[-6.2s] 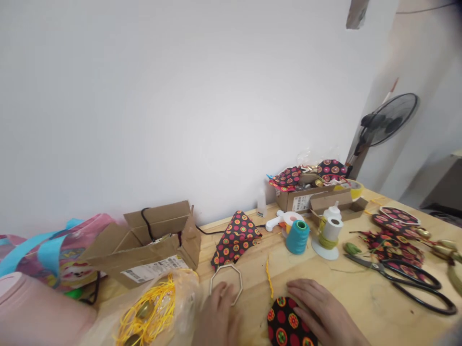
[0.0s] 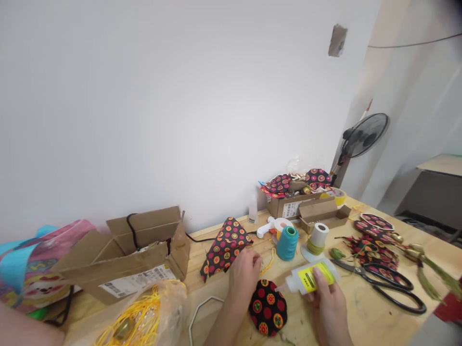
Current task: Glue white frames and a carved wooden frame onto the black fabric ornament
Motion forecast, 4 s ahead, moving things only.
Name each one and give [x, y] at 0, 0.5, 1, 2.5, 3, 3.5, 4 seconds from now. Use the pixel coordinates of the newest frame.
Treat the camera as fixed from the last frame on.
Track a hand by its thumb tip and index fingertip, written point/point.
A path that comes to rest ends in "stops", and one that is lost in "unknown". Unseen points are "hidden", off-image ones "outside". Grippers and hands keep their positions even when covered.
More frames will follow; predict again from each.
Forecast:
glue bottle with yellow label: [313, 278] [307, 274] hidden [281, 256] [287, 258] [286, 260] [299, 267]
left hand: [258, 258]/[261, 262] [267, 252]/[266, 262] [386, 232]/[380, 236] [264, 336]/[254, 280] [266, 337]/[257, 280] [268, 338]/[260, 281] [258, 324]/[251, 280]
right hand: [307, 269]/[312, 276] [304, 265]/[305, 262] unknown

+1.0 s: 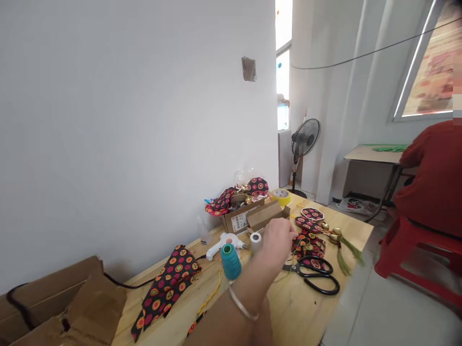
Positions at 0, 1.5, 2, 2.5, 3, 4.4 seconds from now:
glue bottle with yellow label: hidden [213, 287] [216, 289] [217, 290] [226, 296] [233, 304]
left hand: [299, 235]/[296, 239] outside/[196, 320] outside/[198, 320] outside/[201, 320] outside/[189, 323] outside/[168, 313]

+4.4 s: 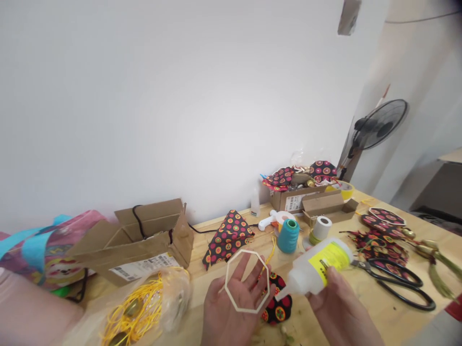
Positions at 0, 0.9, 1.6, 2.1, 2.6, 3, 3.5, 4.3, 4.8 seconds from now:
white octagonal frame: [247, 282] [254, 292] [264, 294] [279, 295] [247, 281] [254, 285] [252, 291] [252, 298] [253, 297]
glue bottle with yellow label: [321, 266] [272, 254] [286, 250] [300, 245] [305, 249] [298, 254] [305, 252] [294, 252] [292, 248]
left hand: [223, 277]/[249, 253] [261, 280]/[242, 259] [254, 263]/[258, 248] [262, 273]/[267, 263] [233, 267]/[261, 262] [236, 278]/[258, 268] [229, 287]/[256, 262] [236, 301]/[250, 265] [236, 297]/[255, 265]
right hand: [326, 264]/[315, 261] [272, 249]/[269, 246] [293, 244]/[282, 239] [307, 240]/[294, 234] [307, 247]/[299, 235] [279, 258]/[283, 240] [282, 254]/[288, 243] [266, 258]/[280, 227] [266, 254]/[280, 240]

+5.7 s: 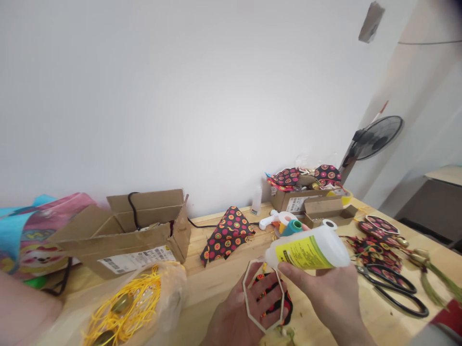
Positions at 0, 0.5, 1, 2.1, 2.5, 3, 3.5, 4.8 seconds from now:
glue bottle with yellow label: [308, 251] [308, 251] [307, 250] [307, 253] [307, 255] [304, 262] [302, 264] [318, 252]
left hand: [246, 293]/[260, 264] [246, 293]/[261, 264] [243, 291]/[260, 262] [243, 293]/[260, 264] [244, 292]/[261, 265] [242, 284]/[260, 269] [244, 284]/[260, 271] [236, 282]/[259, 260]
right hand: [279, 255]/[289, 246] [279, 255]/[288, 239] [280, 254]/[290, 245] [278, 258]/[287, 244] [279, 259]/[288, 245] [276, 264]/[289, 236] [275, 268]/[286, 236] [292, 251]/[300, 242]

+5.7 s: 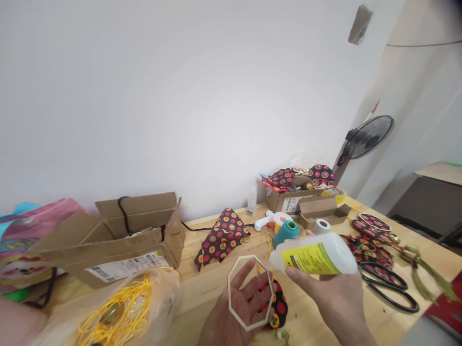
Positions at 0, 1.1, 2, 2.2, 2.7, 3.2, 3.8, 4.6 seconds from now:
glue bottle with yellow label: [313, 257] [311, 257] [314, 263] [319, 261] [315, 263] [316, 265] [323, 280] [286, 263]
left hand: [229, 286]/[253, 262] [226, 281]/[250, 259] [226, 278]/[249, 258] [226, 279]/[249, 258] [224, 280]/[249, 259] [221, 277]/[249, 258] [222, 276]/[248, 257] [227, 285]/[243, 273]
right hand: [286, 262]/[296, 245] [288, 265]/[298, 252] [290, 273]/[298, 258] [293, 273]/[301, 256] [291, 278]/[297, 260] [292, 279]/[299, 260] [297, 292]/[302, 258] [258, 280]/[267, 251]

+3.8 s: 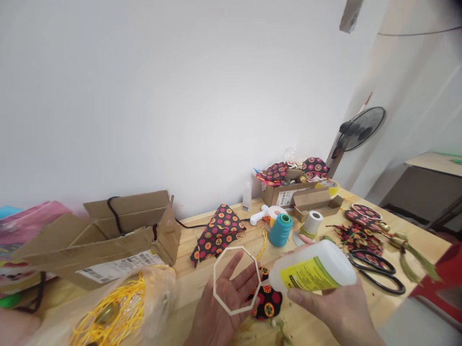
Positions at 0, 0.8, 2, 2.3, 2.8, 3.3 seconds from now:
white octagonal frame: [237, 281] [240, 287] [242, 289] [243, 288] [245, 288] hidden
glue bottle with yellow label: [312, 269] [275, 256] [274, 276] [275, 264] [273, 260] [275, 273]
left hand: [215, 272]/[241, 251] [220, 279]/[236, 267] [226, 279]/[250, 266] [226, 275]/[248, 269] [226, 272]/[248, 264] unknown
right hand: [286, 283]/[292, 249] [246, 274]/[257, 244] [245, 288]/[259, 233] [246, 279]/[259, 237] [248, 270]/[260, 236] [245, 280]/[257, 243]

